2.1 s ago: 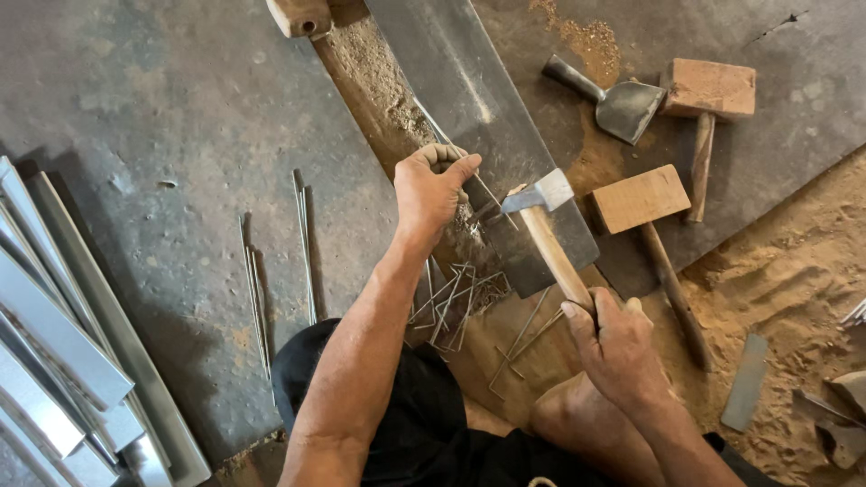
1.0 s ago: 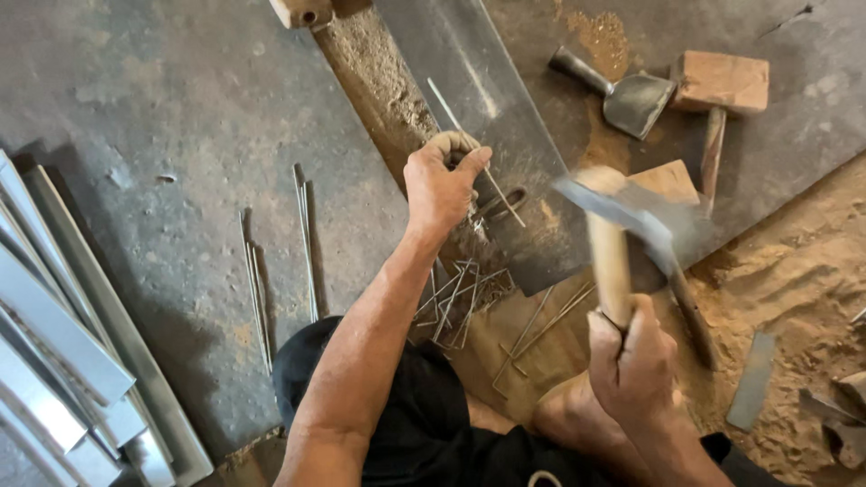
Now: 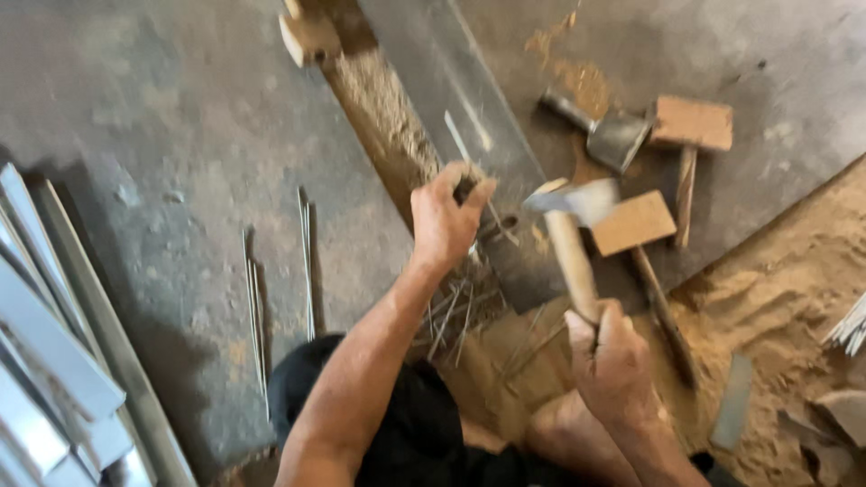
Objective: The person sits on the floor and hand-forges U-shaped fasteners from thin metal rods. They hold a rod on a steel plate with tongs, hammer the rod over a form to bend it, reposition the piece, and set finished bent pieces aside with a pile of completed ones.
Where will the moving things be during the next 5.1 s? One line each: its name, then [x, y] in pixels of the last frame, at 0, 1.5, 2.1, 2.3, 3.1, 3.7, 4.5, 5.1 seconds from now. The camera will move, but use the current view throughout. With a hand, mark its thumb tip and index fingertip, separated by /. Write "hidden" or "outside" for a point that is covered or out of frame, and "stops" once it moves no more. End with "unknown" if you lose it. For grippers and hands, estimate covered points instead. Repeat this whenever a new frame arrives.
steel hammer with wooden handle: [571, 254] [583, 283] [552, 279] [544, 264] [561, 258] [532, 266] [575, 267] [577, 268]
thin metal rod: [478, 180] [432, 166] [474, 188] [473, 191] [472, 189] [483, 191] hidden hidden
left hand: [490, 183]/[479, 183] [444, 173]/[449, 177] [474, 172]/[470, 178] [472, 173]/[468, 180] [477, 171]/[471, 178] [491, 176]/[478, 177] [381, 262]/[371, 256] [274, 277]/[267, 281]
right hand: [567, 316]/[588, 313] [593, 341]/[599, 335] [563, 332]/[576, 326] [562, 325]/[572, 325] [573, 323]/[582, 316] [553, 327]/[569, 325] [583, 320]/[583, 347] [592, 318]/[588, 354]

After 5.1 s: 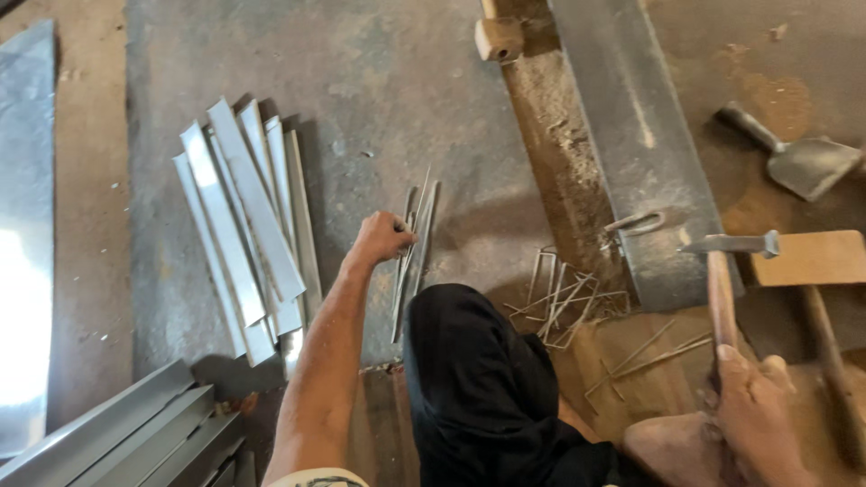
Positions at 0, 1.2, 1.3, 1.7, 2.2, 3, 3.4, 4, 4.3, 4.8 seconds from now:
steel hammer with wooden handle: [721, 298] [708, 302] [710, 303] [674, 280] [726, 285] [741, 315] [709, 302] [721, 306] [717, 299] [713, 295]
thin metal rod: [413, 233] [605, 180] [608, 177] [612, 178] [614, 177] [616, 170] [621, 167] [622, 160] [596, 177] [606, 188]
left hand: [417, 235]/[411, 238] [617, 177]/[606, 176] [620, 178]/[608, 177] [625, 176]/[612, 177] [624, 178]/[611, 179] [633, 176]/[613, 174] [636, 180]/[618, 177] [617, 159]/[622, 149] [588, 192]/[606, 181] [612, 169]/[607, 173]
right hand: [727, 356]/[712, 393] [710, 367]/[710, 378] [707, 367]/[723, 365] [678, 343]/[699, 340] [705, 339]/[714, 338] [715, 343]/[717, 351] [688, 344]/[712, 347] [705, 368]/[722, 372] [705, 359]/[734, 363] [699, 360]/[713, 375]

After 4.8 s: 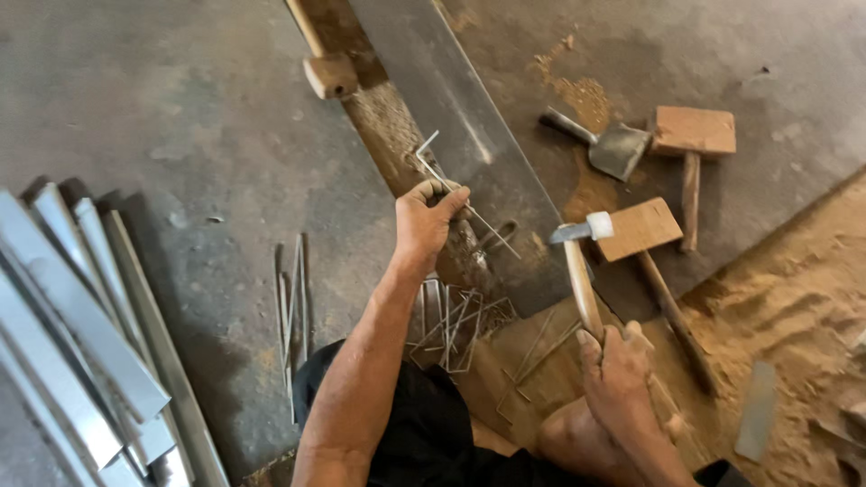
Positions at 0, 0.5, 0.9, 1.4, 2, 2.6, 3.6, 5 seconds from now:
steel hammer with wooden handle: [580, 277] [570, 279] [583, 287] [545, 277] [616, 284] [579, 258] [596, 266] [586, 278]
thin metal rod: hidden hidden hidden hidden hidden hidden [300, 309] [460, 207]
left hand: [467, 186]/[464, 190] [474, 190]/[469, 196] [476, 187]/[472, 194] [470, 193]/[465, 199] [478, 193]/[468, 201] [481, 194]/[475, 193] [300, 303]/[287, 306] [468, 201]/[461, 202]
right hand: [585, 339]/[600, 348] [575, 334]/[589, 333] [575, 330]/[589, 323] [569, 331]/[591, 328] [595, 322]/[606, 314] [584, 318]/[597, 315] [600, 321]/[619, 330] [604, 334]/[617, 338]

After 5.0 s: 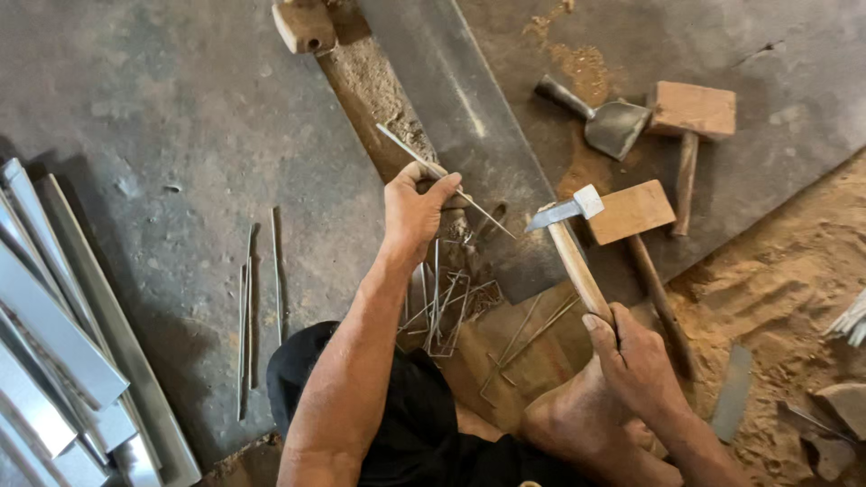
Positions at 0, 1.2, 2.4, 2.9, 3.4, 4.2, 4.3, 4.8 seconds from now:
steel hammer with wooden handle: [575, 261] [592, 266] [554, 241] [592, 243] [577, 241] [570, 247] [568, 249] [578, 250]
thin metal rod: [445, 181] [440, 181] [444, 173] [420, 187] [529, 339] stops
thin metal rod: [242, 341] [242, 341] [242, 341] [242, 341] [242, 341] [219, 281] [236, 228] [437, 174]
left hand: [456, 176]/[448, 177] [450, 175]/[441, 181] [463, 176]/[447, 182] [440, 193]/[440, 192] [362, 288]/[360, 279] [223, 269]/[217, 251] [245, 231]/[244, 219] [443, 168]/[434, 168]
right hand: [591, 319]/[602, 323] [578, 300]/[593, 297] [572, 296]/[589, 300] [592, 303]/[595, 310] [583, 294]/[590, 299] [577, 300]/[584, 294] [573, 303]/[586, 299] [595, 305]/[609, 312]

